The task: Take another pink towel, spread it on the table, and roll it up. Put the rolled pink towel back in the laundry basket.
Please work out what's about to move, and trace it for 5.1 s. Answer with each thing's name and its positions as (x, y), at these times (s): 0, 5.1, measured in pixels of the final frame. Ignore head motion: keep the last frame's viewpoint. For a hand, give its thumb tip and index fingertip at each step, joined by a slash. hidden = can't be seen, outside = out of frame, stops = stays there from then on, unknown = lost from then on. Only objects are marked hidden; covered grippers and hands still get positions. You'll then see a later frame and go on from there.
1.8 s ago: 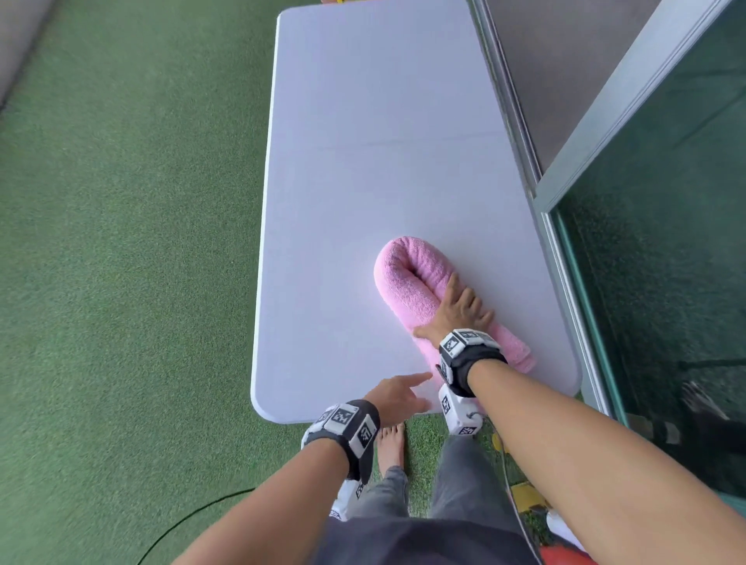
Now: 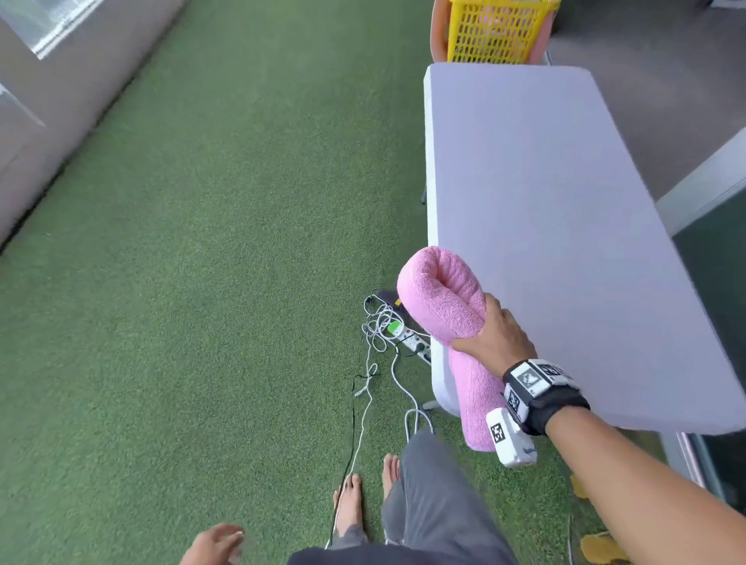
rolled pink towel: (458, 335) (479, 6)
left hand: (224, 537)/(226, 534) (445, 28)/(448, 28)
right hand: (447, 341)/(485, 297) outside

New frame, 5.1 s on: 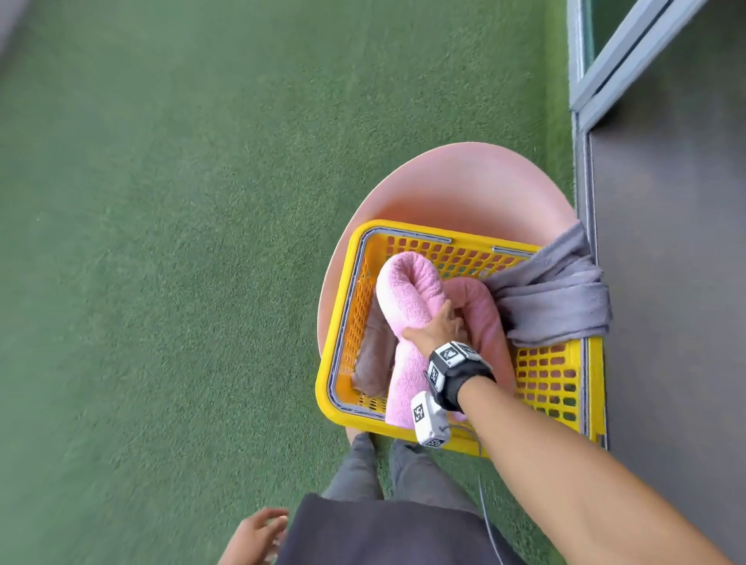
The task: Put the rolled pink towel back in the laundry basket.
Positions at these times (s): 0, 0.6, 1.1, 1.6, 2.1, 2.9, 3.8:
gray towel: (554, 297) (554, 297) (574, 279) (572, 303) (635, 290) outside outside
left hand: (282, 525)/(289, 521) (312, 417)/(320, 423) (512, 281)/(517, 282) (545, 257)/(538, 248) (592, 269)/(586, 263) unknown
right hand: (402, 333)/(452, 299) (487, 393)/(490, 385) (591, 268)/(579, 266) (565, 244)/(557, 240) (676, 216)/(684, 224) unknown

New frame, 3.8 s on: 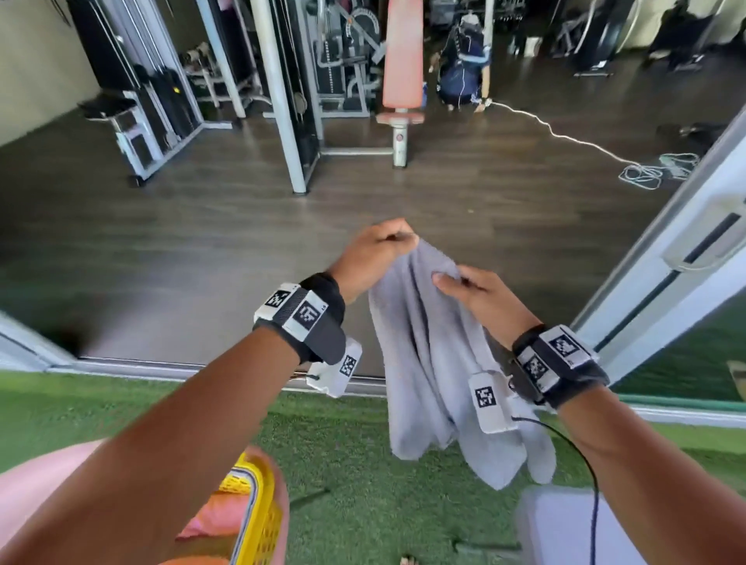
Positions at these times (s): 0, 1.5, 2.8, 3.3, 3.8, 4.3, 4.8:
gray towel: (437, 361) (340, 362) (310, 348) (349, 356) (342, 350) (332, 357) (333, 348)
left hand: (415, 244)/(408, 257) (348, 270)/(361, 280) (293, 210)/(296, 241) (351, 261)/(365, 270) (331, 236)/(345, 247) (314, 240)/(317, 261) (332, 254)/(346, 265)
right hand: (432, 278)/(428, 290) (346, 247)/(360, 268) (344, 282)/(364, 301) (359, 220)/(387, 247) (353, 240)/(379, 261) (344, 277)/(371, 287) (335, 242)/(370, 260)

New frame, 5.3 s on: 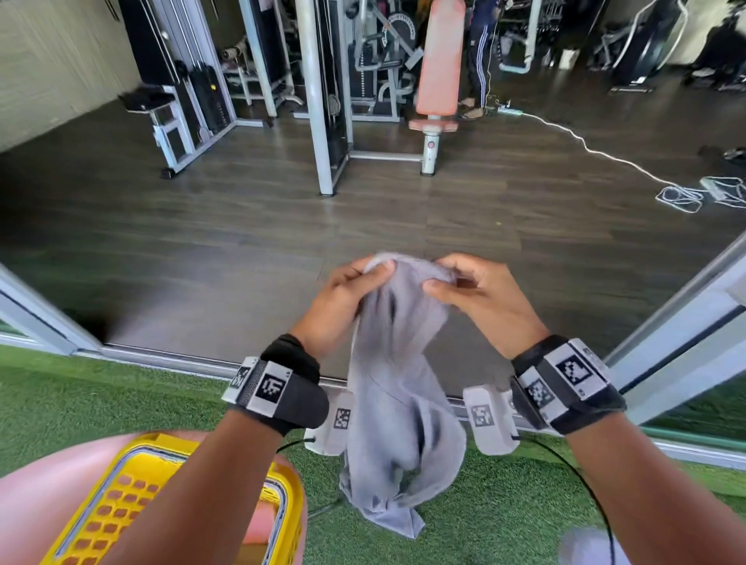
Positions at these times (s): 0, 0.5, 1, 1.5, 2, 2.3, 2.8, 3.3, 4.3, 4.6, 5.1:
gray towel: (399, 390) (404, 387) (391, 377) (407, 392) (394, 384) (393, 388) (418, 391) (436, 464) outside outside outside
left hand: (398, 272)/(415, 274) (402, 262)/(419, 265) (359, 214)/(348, 242) (411, 259)/(414, 277) (368, 239)/(369, 263) (378, 268)/(378, 296) (389, 289)/(383, 314) (386, 378)/(388, 392) outside outside outside
right hand: (422, 283)/(422, 271) (410, 261)/(406, 261) (400, 272)/(414, 299) (415, 247)/(419, 245) (423, 283)/(424, 299) (408, 312)/(416, 332) (443, 335)/(447, 351) (514, 448)/(510, 458) (608, 564)/(579, 546) outside outside

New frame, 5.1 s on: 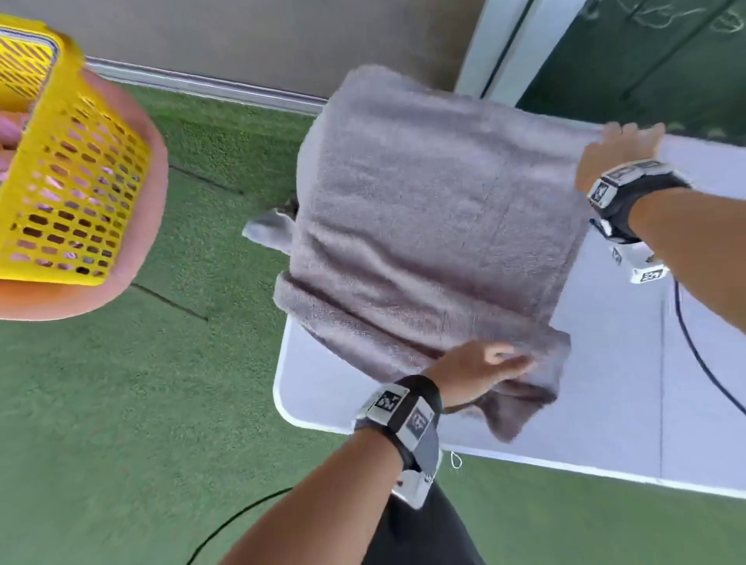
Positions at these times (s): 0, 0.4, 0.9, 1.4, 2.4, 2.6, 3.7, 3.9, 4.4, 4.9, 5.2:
gray towel: (431, 239) (424, 261) (416, 267) (470, 251) (561, 264) (560, 261) (597, 294) (597, 303) (565, 276) (581, 300) (587, 328)
left hand: (521, 362)/(505, 354) (414, 356)/(410, 277) (536, 395)/(499, 318) outside (700, 448)/(704, 424) (709, 438)/(710, 430) (649, 517)/(648, 506) (515, 482)/(519, 469) (345, 392)/(359, 377) (298, 437)/(315, 435) (260, 534)/(278, 510)
right hand: (588, 175)/(592, 159) (454, 227)/(475, 187) (537, 296)/(533, 254) outside outside outside outside/(742, 527) (628, 505)/(612, 493) (513, 431)/(507, 418) (502, 501)/(492, 493) outside

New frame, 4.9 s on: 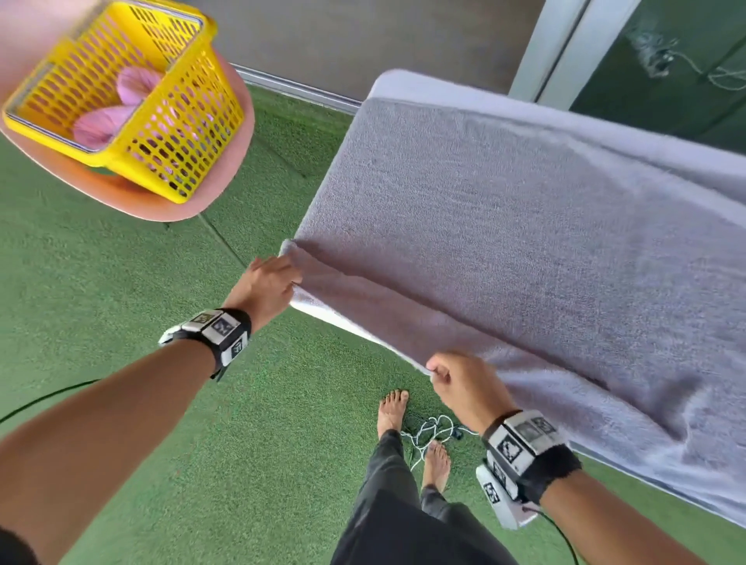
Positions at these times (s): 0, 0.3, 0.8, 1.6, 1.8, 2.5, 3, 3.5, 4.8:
gray towel: (565, 274) (565, 295) (541, 275) (541, 275) (541, 275) (538, 228) (535, 183) (536, 157) (522, 177)
left hand: (284, 283)/(297, 286) (239, 346)/(256, 336) unknown
right hand: (432, 374)/(426, 371) (407, 426)/(398, 425) unknown

